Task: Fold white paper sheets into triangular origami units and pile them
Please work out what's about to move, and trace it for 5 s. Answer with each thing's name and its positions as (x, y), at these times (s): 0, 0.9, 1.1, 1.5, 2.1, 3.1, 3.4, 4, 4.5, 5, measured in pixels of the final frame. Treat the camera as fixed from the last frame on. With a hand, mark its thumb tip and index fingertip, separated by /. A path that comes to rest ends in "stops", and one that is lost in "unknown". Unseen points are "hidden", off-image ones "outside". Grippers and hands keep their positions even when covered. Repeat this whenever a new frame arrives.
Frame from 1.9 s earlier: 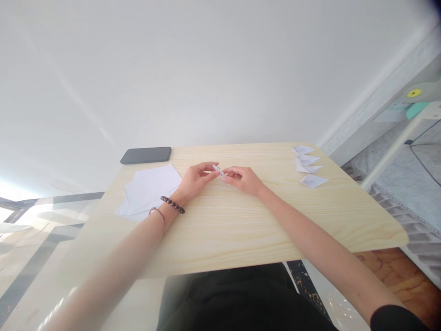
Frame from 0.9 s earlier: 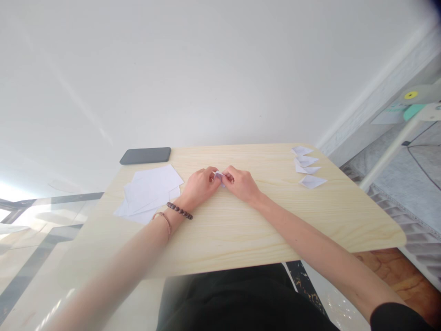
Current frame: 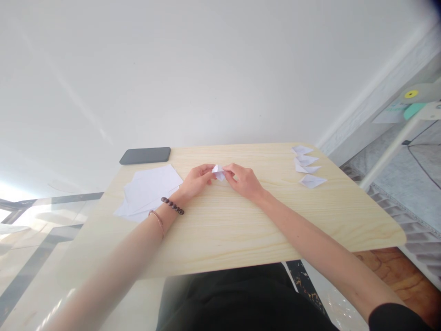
left hand: (216, 174)/(221, 170) (220, 174)/(222, 174) (220, 172)/(221, 173) (219, 170)/(220, 173) (220, 172)/(221, 175) (223, 182)/(221, 181) (221, 180)/(221, 170) (220, 180)/(221, 178) (220, 181)/(219, 180) (219, 181)/(215, 182)
right hand: (228, 174)/(223, 172) (226, 174)/(226, 176) (226, 173)/(225, 176) (226, 173)/(224, 177) (225, 176)/(225, 180) (227, 173)/(225, 176) (229, 173)/(229, 178) (227, 178)/(225, 177) (226, 180)/(224, 176) (227, 180)/(231, 182)

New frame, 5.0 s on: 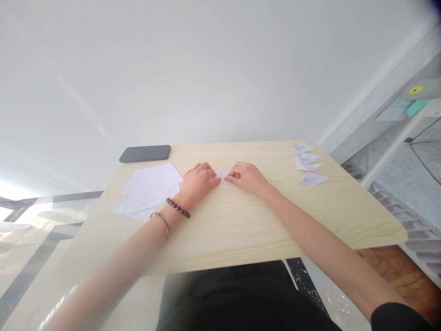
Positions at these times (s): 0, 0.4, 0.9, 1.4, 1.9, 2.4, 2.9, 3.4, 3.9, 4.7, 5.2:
left hand: (219, 179)/(215, 180) (218, 178)/(213, 179) (219, 178)/(212, 180) (220, 178)/(218, 171) (221, 172)/(221, 173) (220, 170)/(220, 171) (214, 162)/(214, 165) (216, 170)/(220, 166) (218, 173)/(214, 174) (220, 175)/(218, 175) (218, 169)/(216, 168)
right hand: (227, 178)/(231, 180) (227, 176)/(231, 179) (227, 178)/(231, 179) (226, 177)/(225, 172) (227, 173)/(225, 176) (227, 171)/(225, 173) (235, 162)/(232, 164) (237, 162)/(233, 163) (235, 166)/(232, 163) (227, 175)/(227, 175) (230, 169)/(227, 167)

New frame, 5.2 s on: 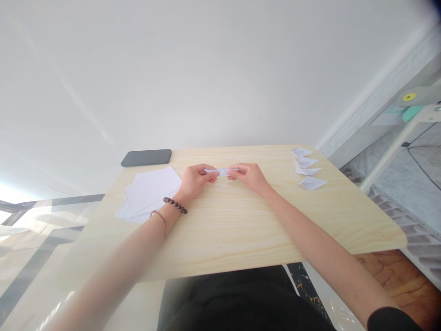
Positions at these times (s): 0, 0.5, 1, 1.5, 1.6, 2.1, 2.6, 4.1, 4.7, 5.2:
left hand: (219, 173)/(217, 172) (215, 177)/(216, 176) (215, 182)/(221, 183) (214, 182)/(220, 185) (215, 184)/(220, 184) (216, 181)/(219, 180) (217, 181)/(218, 182) (212, 180)/(213, 176) (213, 178)/(212, 178) (219, 181)/(219, 180)
right hand: (230, 173)/(228, 172) (228, 178)/(227, 176) (227, 180)/(226, 180) (225, 180)/(227, 180) (226, 181)/(227, 180) (227, 183)/(225, 180) (224, 181)/(221, 182) (233, 174)/(230, 175) (232, 176)/(230, 176) (225, 180)/(228, 180)

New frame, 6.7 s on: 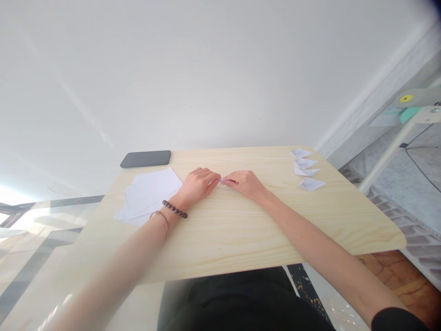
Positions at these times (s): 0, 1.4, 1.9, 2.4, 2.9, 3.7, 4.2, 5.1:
right hand: (225, 183)/(223, 183) (229, 178)/(224, 176) (231, 176)/(224, 172) (229, 180)/(222, 173) (227, 182)/(223, 184) (226, 182)/(224, 183) (227, 181)/(225, 182) (229, 179)/(225, 176)

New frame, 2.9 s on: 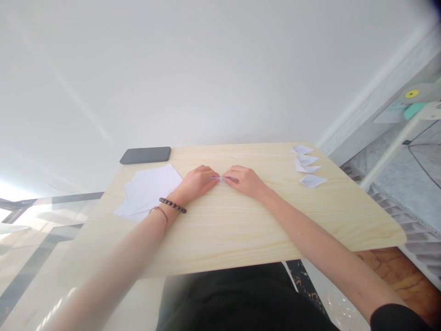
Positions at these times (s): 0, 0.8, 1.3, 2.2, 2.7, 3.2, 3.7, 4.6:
left hand: (217, 180)/(220, 179) (217, 178)/(218, 178) (214, 175)/(215, 177) (213, 177)/(216, 173) (216, 179)/(220, 179) (211, 175)/(216, 172) (212, 175)/(212, 175) (212, 176)/(212, 173)

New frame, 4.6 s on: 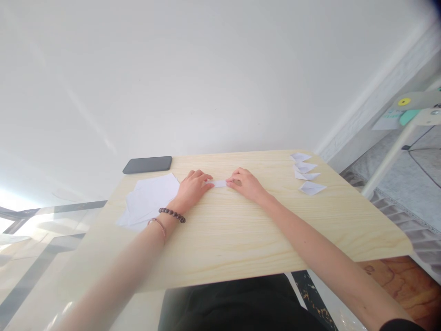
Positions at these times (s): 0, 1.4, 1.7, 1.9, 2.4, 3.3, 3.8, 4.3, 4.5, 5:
left hand: (213, 184)/(213, 181) (216, 184)/(215, 186) (216, 186)/(218, 183) (217, 188)/(218, 185) (221, 193)/(221, 187) (220, 193)/(222, 186) (220, 190)/(221, 183) (214, 184)/(213, 180) (210, 182)/(214, 182) (213, 181)/(216, 184)
right hand: (229, 184)/(227, 183) (229, 185)/(228, 185) (229, 185)/(226, 183) (228, 185)/(225, 183) (224, 192)/(224, 188) (224, 192)/(223, 188) (225, 189)/(223, 184) (232, 183)/(228, 182) stops

